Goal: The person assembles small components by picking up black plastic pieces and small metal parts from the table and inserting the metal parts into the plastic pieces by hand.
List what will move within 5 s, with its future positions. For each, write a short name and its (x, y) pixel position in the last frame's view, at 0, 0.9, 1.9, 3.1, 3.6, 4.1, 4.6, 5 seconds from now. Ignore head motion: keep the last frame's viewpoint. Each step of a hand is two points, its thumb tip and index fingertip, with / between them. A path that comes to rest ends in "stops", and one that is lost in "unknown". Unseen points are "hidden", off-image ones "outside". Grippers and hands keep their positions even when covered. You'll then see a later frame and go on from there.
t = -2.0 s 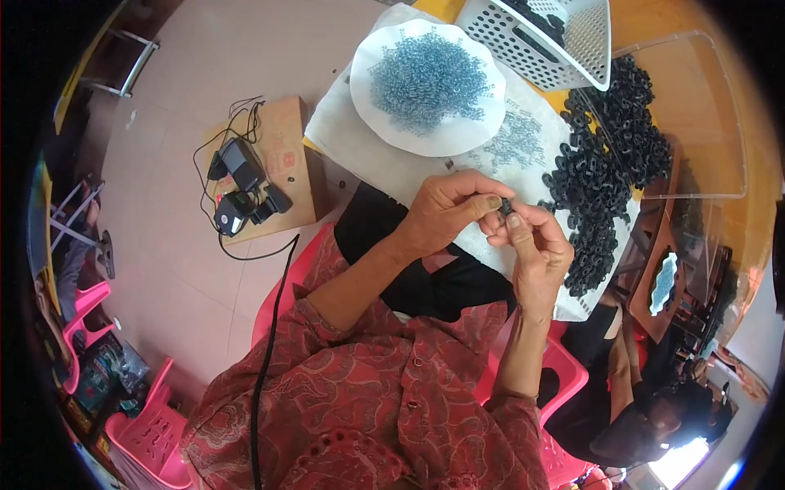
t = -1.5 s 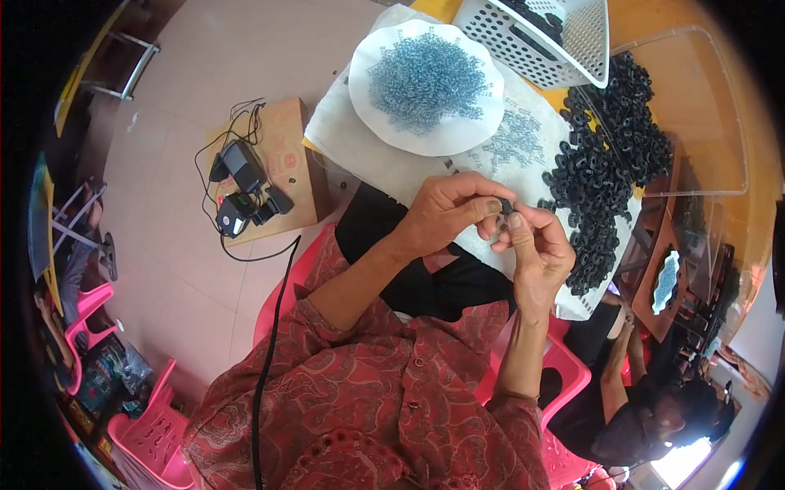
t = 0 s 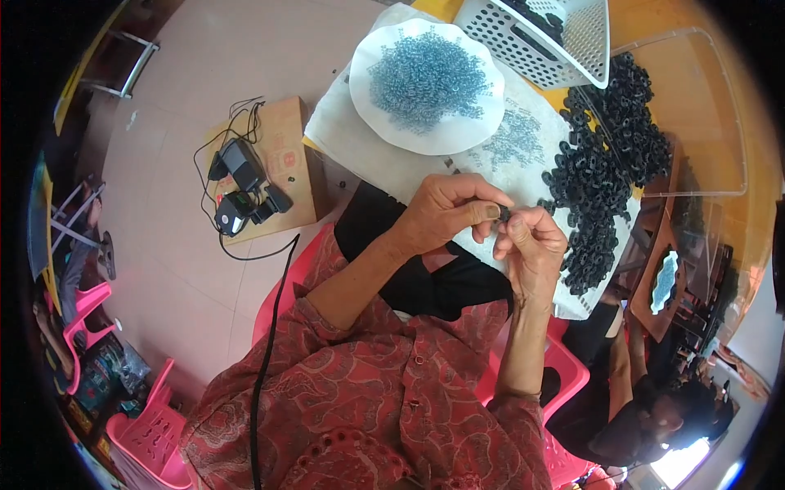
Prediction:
left hand: (493, 210)/(506, 207) (490, 195)/(506, 188) (485, 191)/(505, 185) (493, 203)/(510, 196) (496, 206)/(510, 201) (496, 208)/(509, 203) stops

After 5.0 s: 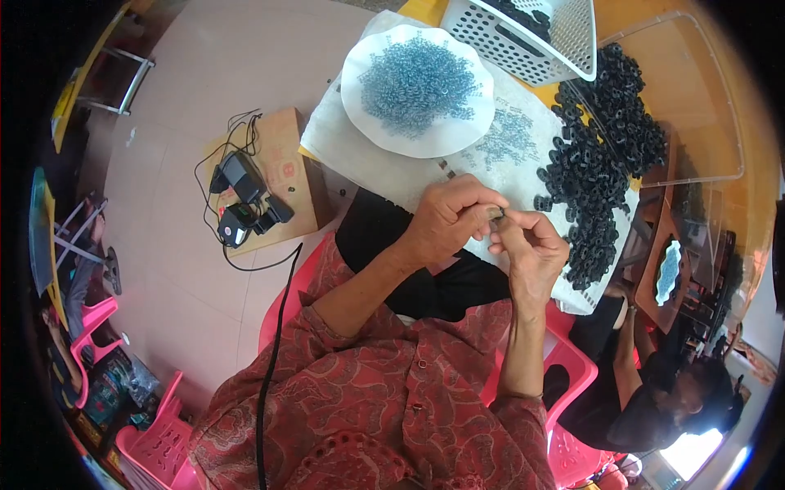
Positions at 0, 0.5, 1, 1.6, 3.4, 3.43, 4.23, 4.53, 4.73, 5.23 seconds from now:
black plastic clip half: hidden hidden hidden hidden hidden hidden (554, 214) (529, 218) (511, 213) (489, 204)
left hand: (489, 210)/(502, 205) (490, 209)/(500, 207) (492, 211)/(502, 207) (492, 203)/(503, 199) (487, 202)/(499, 185) (487, 203)/(499, 185) (491, 208)/(501, 194) (498, 216)/(509, 205) (498, 217)/(510, 205) (480, 198)/(494, 195)
right hand: (506, 220)/(504, 215) (507, 221)/(506, 216) (508, 218)/(505, 216) (512, 217)/(505, 212) (569, 221)/(577, 218) (569, 220)/(577, 218) (553, 223)/(562, 219) (527, 229)/(539, 219) (511, 223)/(524, 214) (501, 183)/(503, 178)

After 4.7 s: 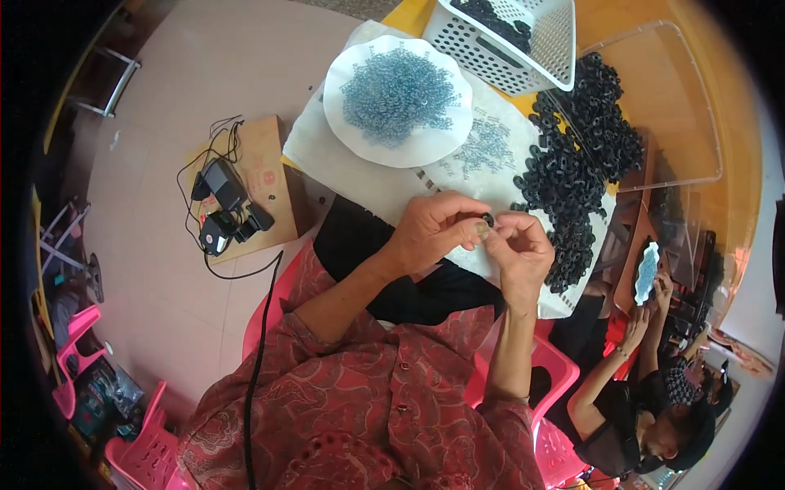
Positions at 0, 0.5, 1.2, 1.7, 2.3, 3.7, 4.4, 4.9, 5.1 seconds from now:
black plastic clip half: (487, 220) (466, 212) (470, 207) (473, 204) (477, 211) (469, 207) stops
small metal spring: hidden hidden (495, 186) (486, 207) (483, 211) hidden hidden hidden hidden
left hand: (475, 224)/(486, 212) (457, 206)/(471, 203) (463, 207)/(476, 198) (466, 213)/(477, 194) (467, 219)/(479, 203) (463, 215)/(474, 199) stops
right hand: (487, 230)/(500, 221) (477, 191)/(480, 186) (496, 195)/(498, 193) (492, 215)/(497, 209) (493, 222)/(496, 215) (544, 245)/(539, 225) (553, 237)/(554, 229) (543, 223)/(546, 221) (521, 226)/(520, 223)

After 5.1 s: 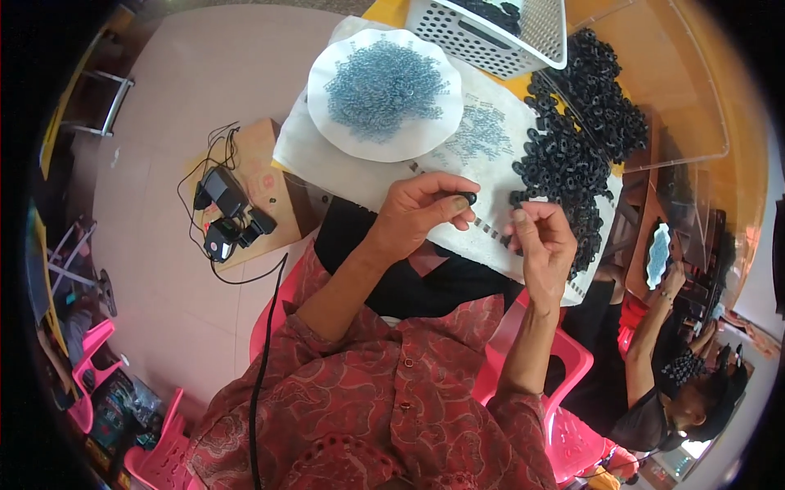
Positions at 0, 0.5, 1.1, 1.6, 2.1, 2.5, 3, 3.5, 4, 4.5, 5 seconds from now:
black plastic clip half: (469, 197) (471, 198) (474, 205) (476, 207) (475, 211) (475, 213) (475, 215) (475, 213) (474, 205) (474, 208) (475, 213)
black plastic clip half: (518, 207) (487, 208) (482, 210) (480, 212) stops
left hand: (461, 203)/(472, 190) (462, 204)/(473, 190) (464, 207)/(478, 196) (465, 207)/(480, 199) (464, 208)/(479, 202) (464, 211)/(477, 203) (466, 212)/(475, 207) (466, 211)/(474, 207) (463, 203)/(472, 198) (464, 206)/(474, 200) (466, 211)/(475, 207)
right hand: (522, 214)/(522, 211) (491, 215)/(491, 205) (491, 217)/(489, 208) (487, 215)/(487, 210) (485, 217)/(484, 218) (489, 219)/(481, 213) (487, 220)/(485, 218) (485, 216)/(483, 220) (488, 218)/(480, 208) (488, 220)/(483, 213) (485, 221)/(482, 219)

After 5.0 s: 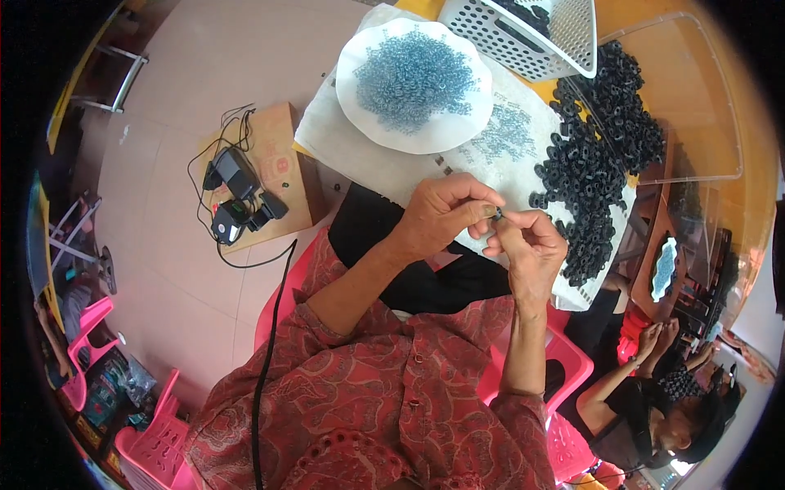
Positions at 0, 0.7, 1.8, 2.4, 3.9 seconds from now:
left hand: (488, 210)/(498, 206) (489, 209)/(498, 205) (483, 198)/(492, 193) (484, 194)/(495, 190) (490, 219)/(502, 201)
right hand: (505, 221)/(502, 219) (508, 223)/(503, 216) (500, 214)/(502, 210) (505, 211)/(501, 204) (510, 220)/(515, 206)

